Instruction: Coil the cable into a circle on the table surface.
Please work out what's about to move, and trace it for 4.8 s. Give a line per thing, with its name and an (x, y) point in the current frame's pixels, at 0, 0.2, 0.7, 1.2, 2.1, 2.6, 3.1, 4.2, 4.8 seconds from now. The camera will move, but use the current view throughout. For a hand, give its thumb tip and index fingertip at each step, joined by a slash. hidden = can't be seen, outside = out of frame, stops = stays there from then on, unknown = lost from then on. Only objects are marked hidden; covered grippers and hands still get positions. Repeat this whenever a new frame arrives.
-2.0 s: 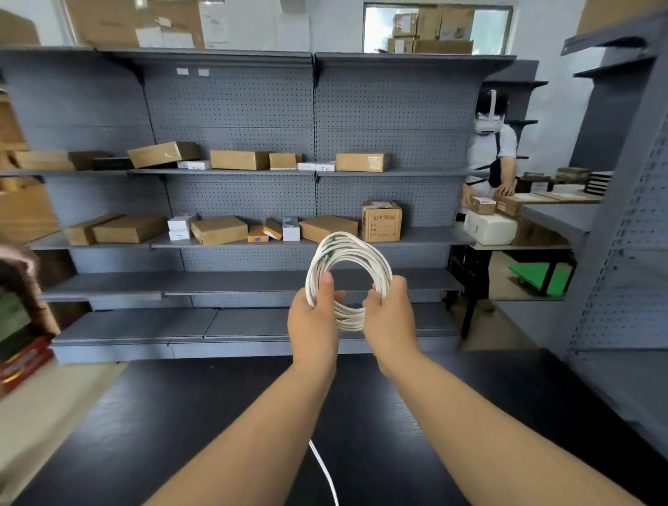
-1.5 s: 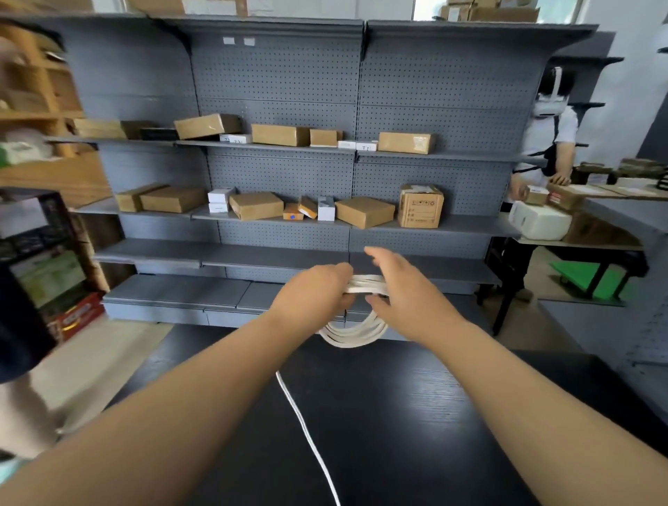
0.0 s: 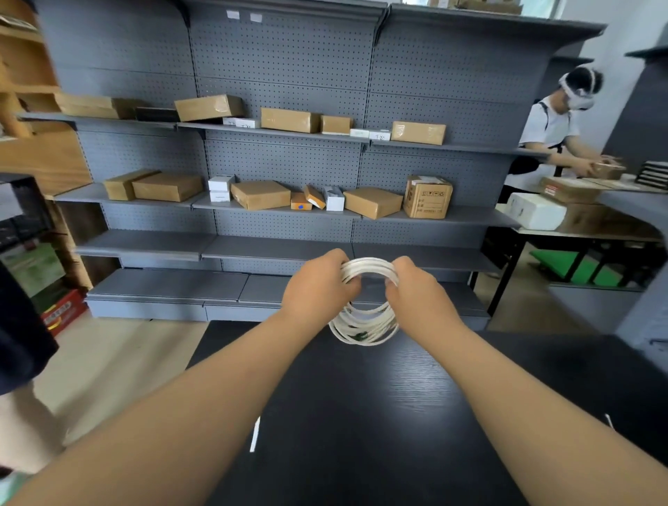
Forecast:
white cable: (365, 302) (374, 287) (379, 314) (386, 292) (390, 316) (388, 305) (382, 317) (406, 330) (392, 323)
left hand: (357, 272)/(347, 271) (360, 272)/(350, 275) (372, 282)/(369, 279) (375, 277)/(366, 283) (391, 283)/(387, 276) (370, 280)/(367, 274) (376, 287)/(373, 283) (394, 292)/(398, 297) (392, 289)/(390, 293)
right hand: (389, 273)/(392, 276) (401, 269)/(400, 274) (394, 292)/(393, 280) (415, 273)/(419, 277) (420, 293)/(404, 275) (412, 295)/(408, 265) (399, 294)/(403, 300) (415, 313)/(412, 316) (414, 309)/(412, 316)

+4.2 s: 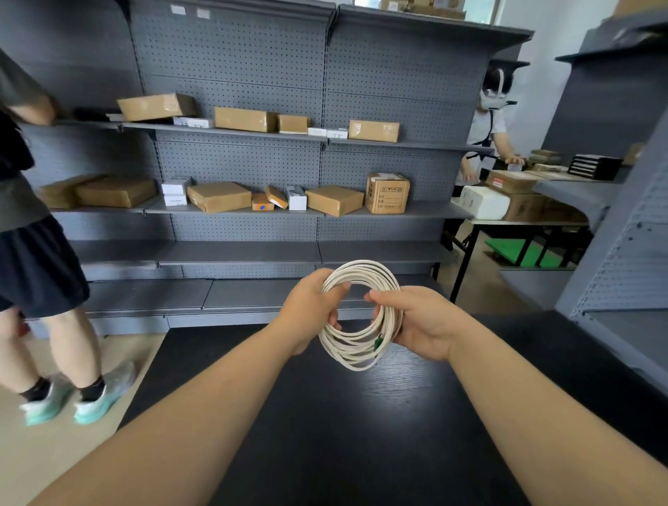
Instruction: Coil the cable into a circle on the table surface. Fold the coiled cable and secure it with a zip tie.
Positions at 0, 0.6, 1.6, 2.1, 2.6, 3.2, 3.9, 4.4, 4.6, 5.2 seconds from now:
white cable: (359, 315) (346, 310) (357, 283) (344, 284) (346, 274) (350, 283) (388, 382) (466, 390) (480, 379) (487, 375)
left hand: (347, 281)/(351, 285) (344, 277)/(342, 282) (369, 352)/(343, 253) (359, 318)/(346, 238) (347, 309)/(329, 230) (332, 287)/(334, 262) (371, 377)/(372, 371) (447, 382)/(454, 371) (457, 371)/(465, 359) (472, 373)/(469, 367)
right hand: (366, 298)/(363, 302) (366, 296)/(365, 302) (376, 278)/(382, 274) (367, 279)/(367, 272) (368, 270)/(364, 266) (350, 313)/(353, 238) (399, 382)/(396, 366) (480, 433)/(476, 398) (492, 379)/(483, 361) (497, 371)/(489, 365)

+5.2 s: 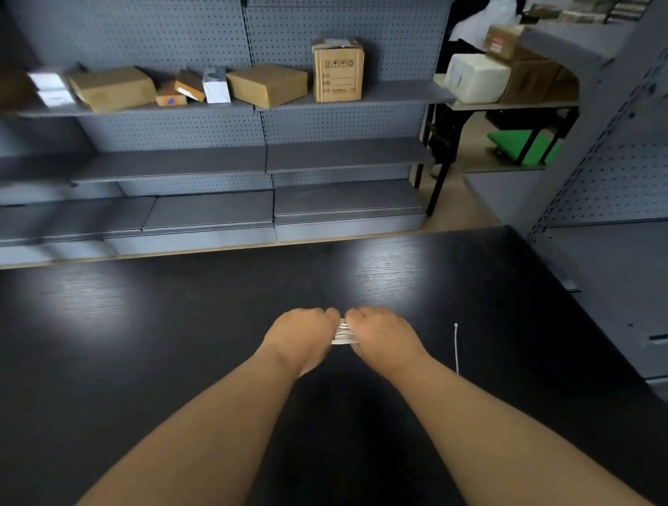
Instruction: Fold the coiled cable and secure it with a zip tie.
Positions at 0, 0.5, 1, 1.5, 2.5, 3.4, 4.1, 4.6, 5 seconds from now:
white cable: (343, 332) (362, 328) (366, 324) (369, 334) (371, 334) (336, 372) (342, 373) stops
white zip tie: (456, 355) (456, 355) (456, 355) (457, 384) (403, 369) (346, 409) (346, 414) stops
left hand: (321, 330)/(325, 320) (351, 327)/(351, 312) (354, 328)/(351, 315) (356, 338)/(356, 325) (359, 341)/(355, 326) (322, 383)/(320, 369) (332, 383)/(327, 372) stops
right hand: (358, 326)/(353, 317) (377, 335)/(377, 326) (431, 323)/(445, 310) (458, 379)/(466, 382) (402, 362)/(398, 366) (345, 398)/(353, 399) (354, 405)/(359, 397) (359, 457)/(335, 428) (340, 485)/(334, 426)

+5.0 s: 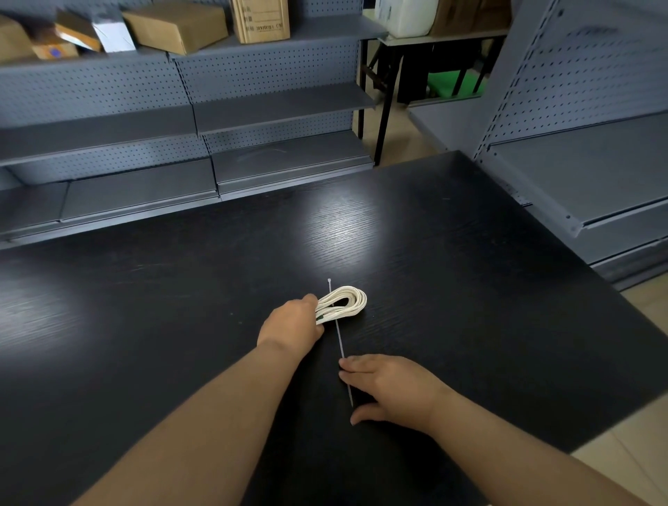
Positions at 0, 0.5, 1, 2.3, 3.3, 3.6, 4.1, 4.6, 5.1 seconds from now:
white zip tie: (340, 344) (342, 344) (341, 345) (335, 342) (330, 317) (333, 316) (333, 317) (335, 309) (333, 305)
left hand: (317, 322)/(310, 309) (322, 327)/(317, 310) (320, 326)/(331, 284) (322, 325)/(325, 298) (324, 324)/(326, 299) (322, 326)/(325, 302) (320, 326)/(324, 303) (329, 331)/(317, 305) (339, 332)/(318, 291)
right hand: (345, 404)/(329, 356) (344, 404)/(332, 382) (345, 416)/(337, 380) (328, 398)/(333, 391) (334, 292)/(328, 296) (335, 300)/(333, 294) stops

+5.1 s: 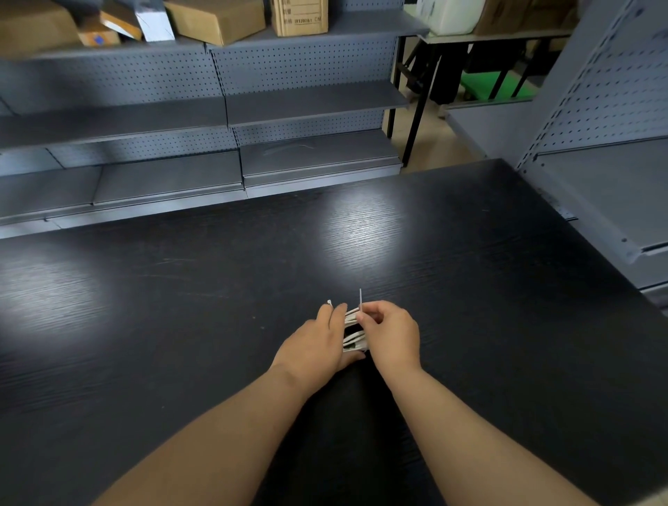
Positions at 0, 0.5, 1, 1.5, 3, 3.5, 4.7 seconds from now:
left hand: (364, 348)/(344, 301) (362, 357)/(337, 341) (365, 347)/(343, 314) (338, 310)/(330, 324) (338, 299)/(337, 301) (337, 303)/(337, 298) (341, 303)/(344, 301)

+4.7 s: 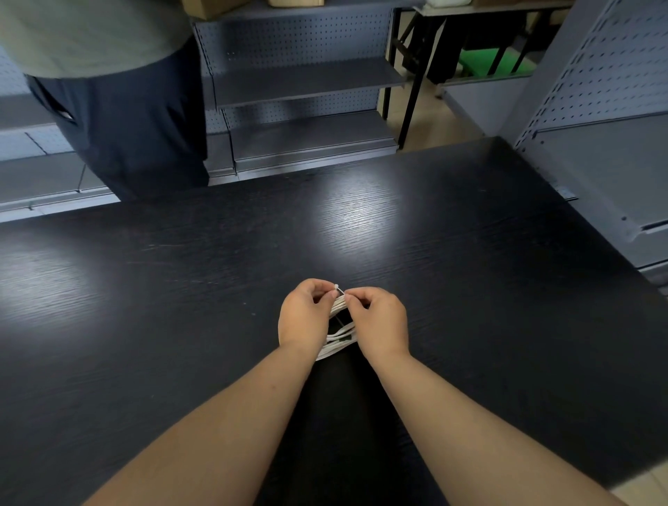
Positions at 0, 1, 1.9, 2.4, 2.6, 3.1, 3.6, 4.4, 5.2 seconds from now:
white cable: (339, 327) (339, 327) (339, 327) (339, 327) (339, 327) (338, 321) (340, 320) (348, 315) (343, 315)
white zip tie: (341, 299) (342, 300) (341, 298) (342, 303) (342, 303) (344, 304) (344, 305) (356, 314) (346, 301)
left hand: (334, 288)/(337, 285) (337, 288)/(333, 285) (335, 296)/(343, 293) (333, 295)/(338, 289) (333, 293)/(341, 290) (355, 346)/(346, 295) (356, 336)/(344, 287) (355, 331)/(346, 296) (353, 330)/(345, 296)
right hand: (349, 291)/(345, 287) (349, 292)/(345, 292) (350, 299)/(342, 289) (352, 305)/(357, 288) (352, 304)/(354, 293) (350, 303)/(353, 293) (350, 304)/(352, 294) (357, 322)/(360, 318) (353, 301)/(352, 307)

